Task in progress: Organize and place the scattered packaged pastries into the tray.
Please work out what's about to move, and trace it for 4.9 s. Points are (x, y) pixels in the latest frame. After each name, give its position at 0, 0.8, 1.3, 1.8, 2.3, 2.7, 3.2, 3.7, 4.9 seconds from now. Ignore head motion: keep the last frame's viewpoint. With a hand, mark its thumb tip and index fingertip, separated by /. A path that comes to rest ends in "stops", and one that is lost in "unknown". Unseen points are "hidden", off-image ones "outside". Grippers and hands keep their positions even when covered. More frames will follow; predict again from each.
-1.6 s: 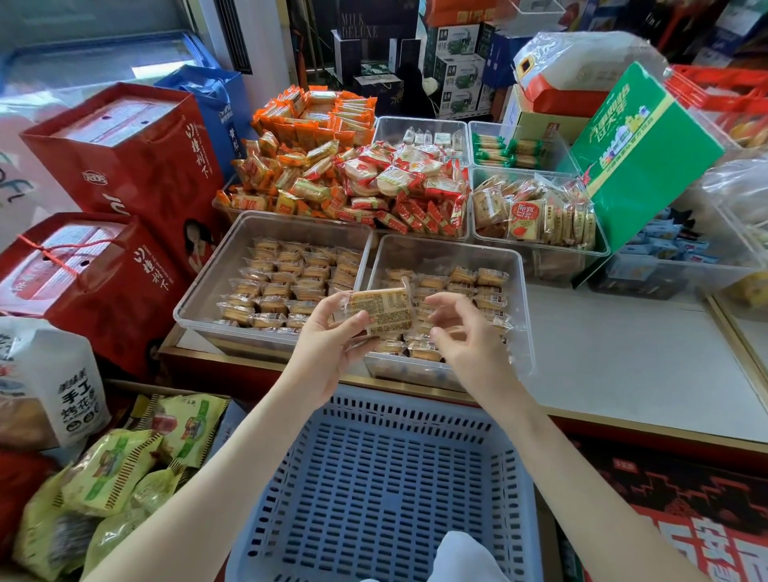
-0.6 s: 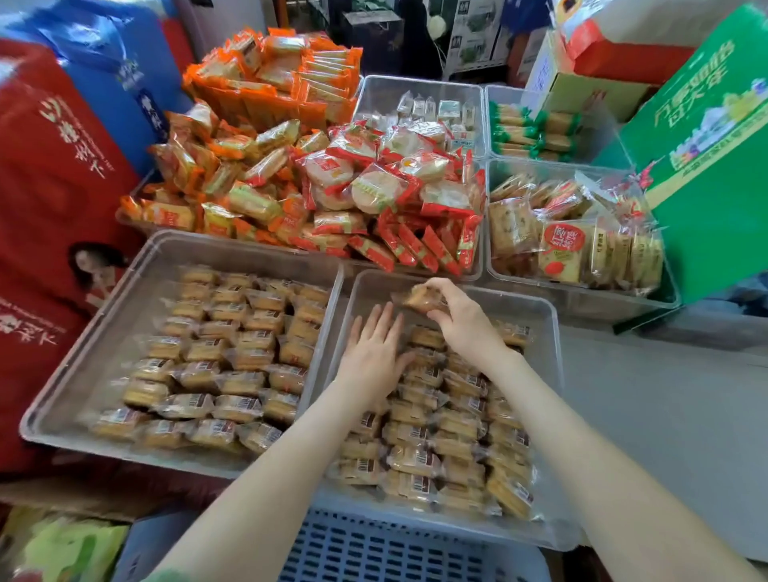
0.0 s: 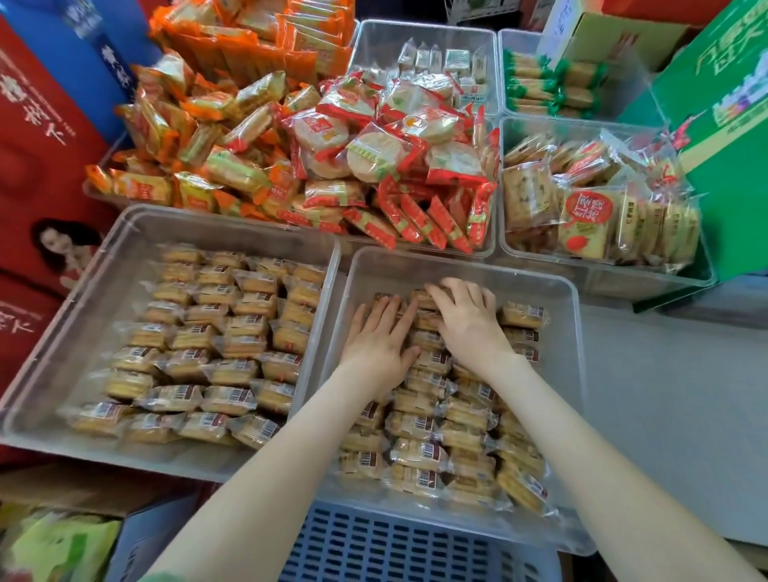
clear-wrapped golden pastry: (427, 320) (434, 317) (444, 363) outside hidden hidden outside outside (419, 324)
left hand: (417, 339)/(413, 293) (419, 340)/(409, 287) (399, 356)/(405, 366) (346, 532)/(344, 567) outside outside outside outside/(353, 550) (415, 338)/(397, 296)
right hand: (442, 320)/(430, 285) (463, 310)/(446, 308) (494, 352)/(482, 358) (544, 556)/outside unknown

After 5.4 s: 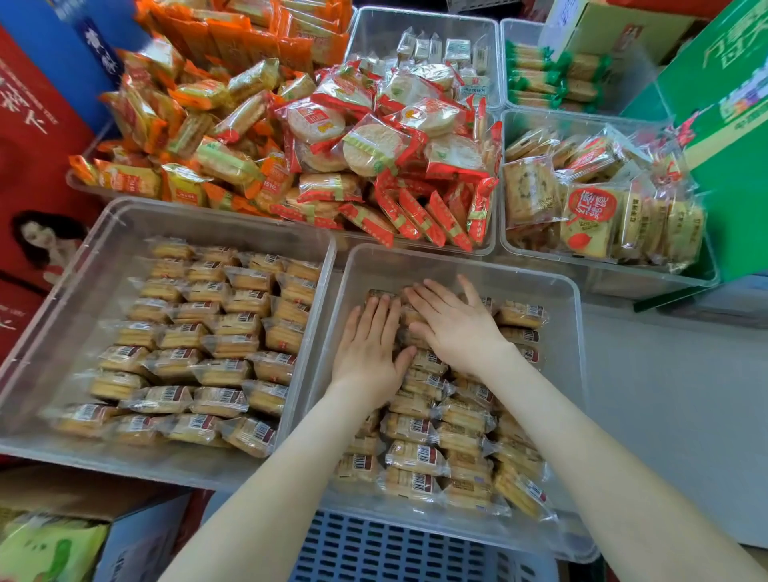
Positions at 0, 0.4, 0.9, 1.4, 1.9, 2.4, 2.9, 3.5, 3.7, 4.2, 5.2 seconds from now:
clear-wrapped golden pastry: (416, 338) (416, 338) (427, 336) (460, 393) outside outside hidden outside outside outside (423, 332)
left hand: (414, 337)/(393, 291) (414, 340)/(407, 297) (411, 342)/(399, 293) (415, 381)/(422, 387) outside outside unknown
right hand: (410, 317)/(408, 284) (432, 329)/(439, 310) (441, 330)/(440, 333) (526, 379)/(513, 388) outside unknown

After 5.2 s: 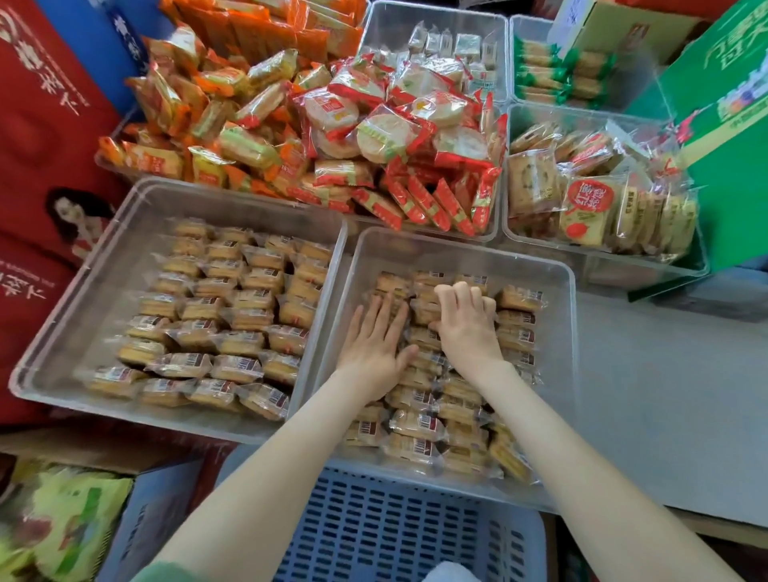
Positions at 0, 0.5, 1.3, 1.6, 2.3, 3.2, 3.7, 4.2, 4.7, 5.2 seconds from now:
clear-wrapped golden pastry: (424, 338) (423, 337) (457, 382) (493, 546) outside outside outside (463, 376) (429, 335) (424, 335)
left hand: (415, 340)/(401, 297) (422, 351)/(412, 302) (418, 379)/(408, 367) (413, 504)/(398, 526) outside outside outside/(400, 552) (425, 375)/(438, 362) (415, 370)/(401, 315) (418, 371)/(415, 318)
right hand: (450, 330)/(439, 299) (433, 355)/(431, 331) (525, 363)/(505, 353) (592, 488)/(565, 508) outside outside (482, 564)/outside (461, 377)/(472, 338) (432, 341)/(428, 307) (427, 345)/(426, 329)

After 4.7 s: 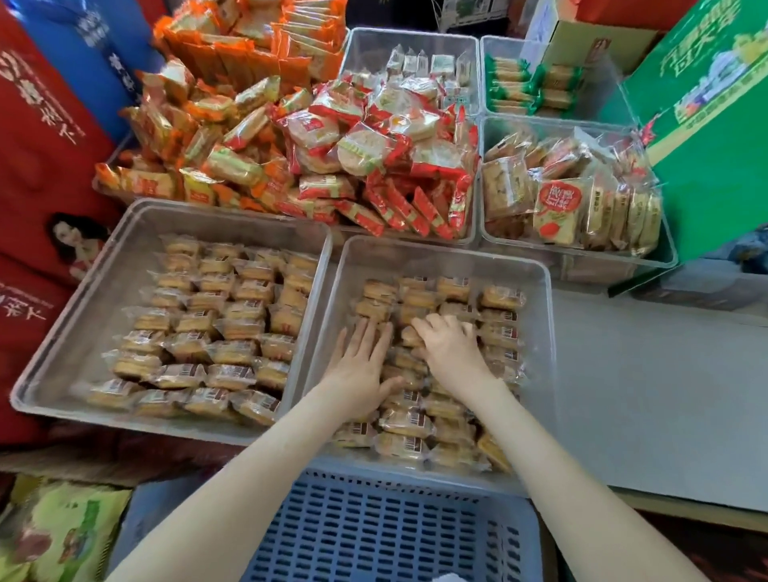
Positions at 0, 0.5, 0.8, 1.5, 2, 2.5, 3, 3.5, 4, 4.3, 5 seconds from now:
clear-wrapped golden pastry: (408, 359) (408, 359) (407, 358) (458, 364) outside outside outside outside (409, 576) (401, 455) (418, 339)
left hand: (403, 370)/(387, 318) (405, 372)/(401, 320) (406, 374)/(399, 320) (405, 371)/(422, 360) outside outside outside outside outside/(355, 484) (394, 521)/(386, 414) (401, 392)/(399, 344)
right hand: (418, 342)/(413, 310) (414, 346)/(412, 330) (418, 366)/(418, 353) (513, 350)/(504, 355) (577, 558)/outside outside unknown

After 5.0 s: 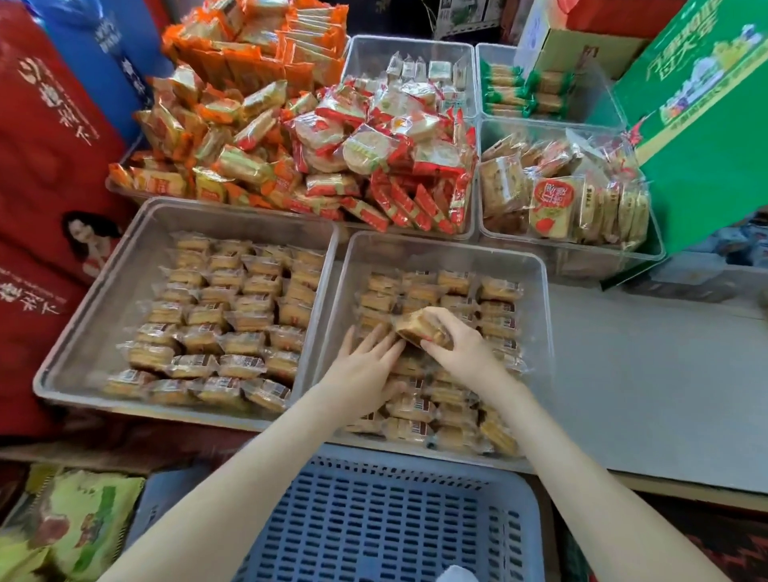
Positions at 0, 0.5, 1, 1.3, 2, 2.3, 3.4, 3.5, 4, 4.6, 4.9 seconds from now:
clear-wrapped golden pastry: (421, 328) (416, 335) (412, 343) stops
clear-wrapped golden pastry: (408, 366) (408, 366) (408, 366) (404, 364) (451, 321) (472, 354) outside outside outside outside (365, 579)
left hand: (406, 379)/(403, 334) (407, 375)/(389, 325) (405, 377)/(405, 326) (407, 382)/(402, 328) (415, 335)/(423, 328) (402, 355)/(412, 364) outside/(394, 531) outside/(459, 573) outside/(405, 576) outside/(359, 542) outside/(343, 518)
right hand: (420, 340)/(417, 311) (425, 344)/(421, 317) (410, 337)/(415, 328) (402, 351)/(409, 337) (505, 307)/(493, 315) (543, 332)/(520, 352) outside outside outside (494, 532)/(499, 556) (465, 482)/(459, 493)

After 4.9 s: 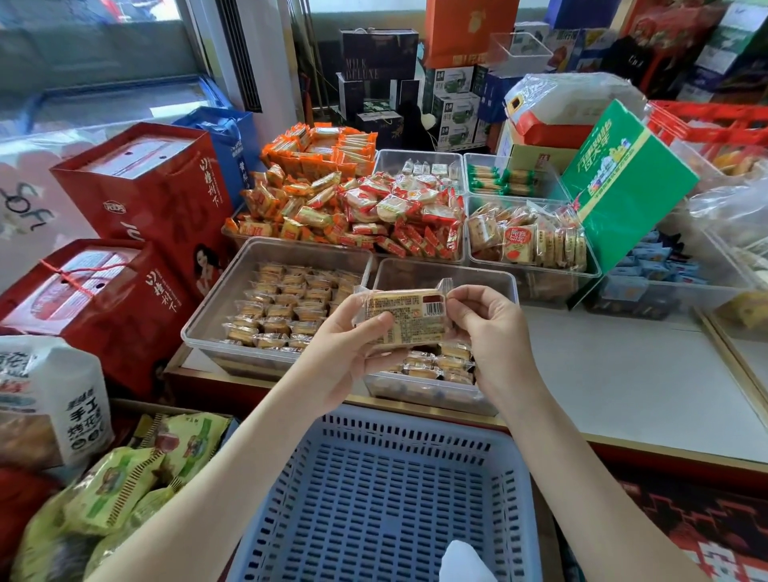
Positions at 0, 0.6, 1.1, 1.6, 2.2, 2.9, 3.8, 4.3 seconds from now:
clear-wrapped golden pastry: (406, 318) (431, 297) (424, 327) (415, 339) (415, 339) hidden hidden hidden
clear-wrapped golden pastry: (418, 353) (418, 353) (418, 353) (418, 353) (413, 351) (446, 329) (439, 344) (401, 321)
left hand: (390, 319)/(395, 307) (419, 303)/(428, 280) (410, 355)/(397, 324) (409, 358)/(397, 321) (391, 371)/(391, 347) (401, 304)/(408, 320) (400, 335)/(396, 319) (400, 326)/(396, 310)
right hand: (448, 304)/(444, 297) (407, 302)/(425, 286) (423, 336)/(422, 318) (415, 347)/(413, 317) (433, 361)/(430, 354) (481, 308)/(471, 317) (476, 313)/(463, 330) (450, 318)/(440, 288)

